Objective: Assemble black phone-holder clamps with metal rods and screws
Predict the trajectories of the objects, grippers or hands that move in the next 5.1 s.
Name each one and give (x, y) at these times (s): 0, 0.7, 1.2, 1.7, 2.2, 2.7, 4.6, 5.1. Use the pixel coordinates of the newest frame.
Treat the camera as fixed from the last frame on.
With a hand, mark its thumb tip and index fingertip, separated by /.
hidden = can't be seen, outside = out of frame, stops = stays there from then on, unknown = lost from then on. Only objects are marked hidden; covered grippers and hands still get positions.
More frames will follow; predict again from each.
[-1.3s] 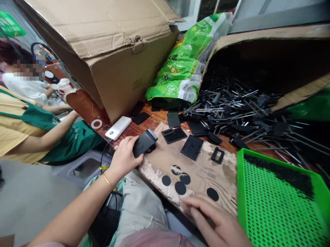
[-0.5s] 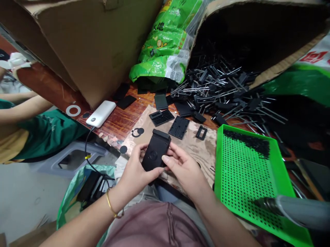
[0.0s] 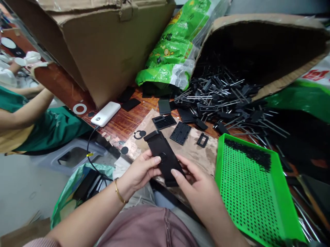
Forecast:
assembled black phone-holder clamp: (165, 158) (167, 158) (162, 157) (143, 139) (122, 127) stops
left hand: (164, 160)/(165, 153) (166, 158)/(166, 151) (160, 153)/(161, 147) (141, 139)/(141, 133) (124, 122)/(123, 120) (177, 100)/(175, 96) (165, 87)/(162, 86) (174, 136)/(176, 134)
right hand: (175, 168)/(173, 153) (177, 169)/(175, 156) (176, 165)/(172, 155) (175, 171)/(170, 161) (202, 162)/(192, 156) (199, 160)/(189, 157) (199, 158)/(195, 145) (206, 157)/(196, 150)

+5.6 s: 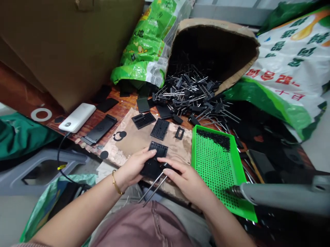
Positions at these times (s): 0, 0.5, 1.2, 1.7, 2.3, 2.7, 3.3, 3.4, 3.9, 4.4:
black clamp jaw with two metal rods: (157, 180) (159, 170) (156, 177) (154, 180) (152, 184) (149, 184) (150, 183) (150, 183) (149, 183) (135, 152)
grooved black base plate: (154, 160) (153, 178) (151, 185) (149, 187) (146, 191) (146, 192) (147, 191) (147, 191) (147, 190) (141, 157)
left hand: (158, 152)/(162, 150) (154, 158)/(166, 170) (158, 169)/(168, 176) (165, 174)/(166, 185) (167, 182)/(164, 186) (164, 188)/(162, 191) (159, 174)/(163, 184) (160, 176)/(162, 184) (163, 180)/(162, 185) (134, 146)/(142, 141)
right hand: (165, 169)/(156, 159) (168, 156)/(162, 148) (164, 161)/(157, 153) (162, 163)/(154, 157) (157, 165)/(153, 163) (156, 166)/(150, 162) (158, 163)/(150, 158) (158, 163)/(150, 157) (157, 164)/(148, 158) (157, 162)/(156, 162)

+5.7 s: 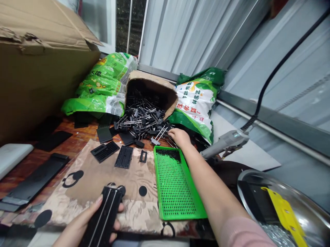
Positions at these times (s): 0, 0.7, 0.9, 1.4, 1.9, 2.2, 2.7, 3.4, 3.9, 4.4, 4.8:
black clamp jaw with two metal rods: (99, 230) (87, 241) (90, 237) (92, 240) outside outside outside outside outside outside outside
grooved black base plate: (104, 216) (90, 225) (94, 223) (95, 224) (106, 229) (108, 240) (105, 245) outside outside outside outside
black clamp jaw with two metal rods: (172, 141) (130, 186) (135, 182) (145, 182) (121, 209) (116, 218) (114, 222) (110, 227) (111, 229) (110, 229) (108, 236)
left hand: (109, 199)/(121, 207) (87, 200)/(110, 201) (90, 200)/(111, 200) (93, 199)/(115, 202) (104, 203)/(124, 205) (108, 206)/(126, 210) unknown
right hand: (167, 134)/(168, 132) (132, 197)/(128, 193) (142, 174)/(141, 168) (145, 171)/(145, 168) (128, 189)/(121, 182) (122, 193)/(114, 184) unknown

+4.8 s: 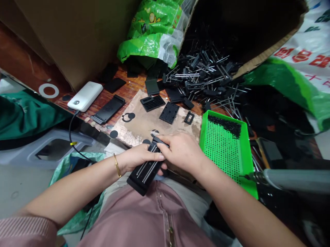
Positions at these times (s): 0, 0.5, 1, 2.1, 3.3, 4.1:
black clamp jaw with two metal rods: (142, 177) (142, 177) (144, 176) (139, 164) (154, 142) (158, 152)
grooved black base plate: (147, 168) (147, 167) (148, 167) (148, 157) (165, 145) (166, 153)
black clamp jaw with two metal rods: (152, 159) (152, 157) (153, 157) (154, 150) (173, 149) hidden
smooth black cover plate with round emblem: hidden hidden hidden hidden (250, 110) (178, 137)
left hand: (166, 157)/(165, 159) (166, 160)/(164, 160) (168, 155)/(164, 159) (166, 150)/(161, 152) (162, 150)/(188, 138) (168, 134)/(167, 127)
right hand: (159, 143)/(158, 144) (159, 143)/(152, 136) (162, 143)/(152, 135) (179, 121)/(175, 113) (269, 109)/(261, 107) (178, 148)/(179, 130)

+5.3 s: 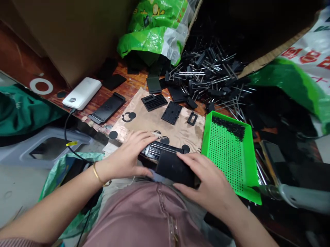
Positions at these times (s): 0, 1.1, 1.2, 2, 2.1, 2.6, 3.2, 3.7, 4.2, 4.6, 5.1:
black clamp jaw with two metal rods: (151, 152) hidden hidden (154, 149) (154, 149) (155, 148) (157, 135) (156, 141) stops
grooved black base plate: (159, 154) hidden hidden (163, 152) (164, 152) (165, 152) (161, 146) (158, 152) stops
black clamp jaw with two metal rods: (169, 150) hidden hidden (174, 155) (174, 155) (174, 156) (165, 156) (161, 163) stops
smooth black cover plate with round emblem: (175, 168) (165, 152) (165, 152) (181, 135) stops
left hand: (154, 175)/(160, 139) (157, 160)/(161, 140) (157, 160)/(161, 140) (153, 159)/(155, 131) (153, 159)/(154, 134) (155, 157)/(158, 133) (162, 138)/(168, 134) (160, 135)/(166, 139) (161, 136)/(163, 139) (155, 133)/(164, 138) (158, 135)/(164, 138)
right hand: (176, 180)/(175, 154) (166, 164)/(170, 146) (166, 163)/(170, 146) (184, 146)/(189, 132) (185, 142)/(191, 129) (170, 162)/(173, 146) (166, 160)/(169, 144) (166, 161)/(167, 156) (162, 160)/(160, 162) (163, 159)/(161, 160) (163, 159)/(162, 160)

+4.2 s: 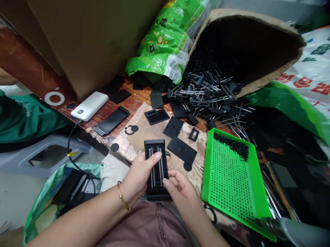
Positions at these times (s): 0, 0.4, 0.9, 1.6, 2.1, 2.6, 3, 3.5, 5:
black clamp jaw with two metal rods: (156, 158) (158, 158) (158, 159) (158, 158) (149, 150) (155, 201) (155, 206) (155, 207) (150, 204)
grooved black base plate: (157, 169) (158, 169) (159, 170) (159, 169) (156, 157) (164, 190) (163, 194) (162, 195) (156, 192)
black clamp jaw with two metal rods: (158, 183) (159, 182) (160, 183) (161, 182) (166, 166) (173, 179) (170, 183) (170, 184) (164, 181)
left hand: (163, 152)/(164, 155) (158, 148)/(166, 155) (160, 151)/(166, 154) (162, 152)/(167, 155) (153, 160)/(157, 152) (161, 170)/(178, 182) (172, 175)/(177, 187) (173, 176)/(177, 188) (177, 186)/(170, 184)
right hand: (163, 178)/(161, 180) (164, 178)/(163, 178) (165, 178)/(164, 178) (165, 178)/(164, 178) (175, 169)/(177, 155) (180, 160)/(175, 156) (176, 163)/(171, 159) (175, 163)/(169, 159) (169, 164)/(165, 160)

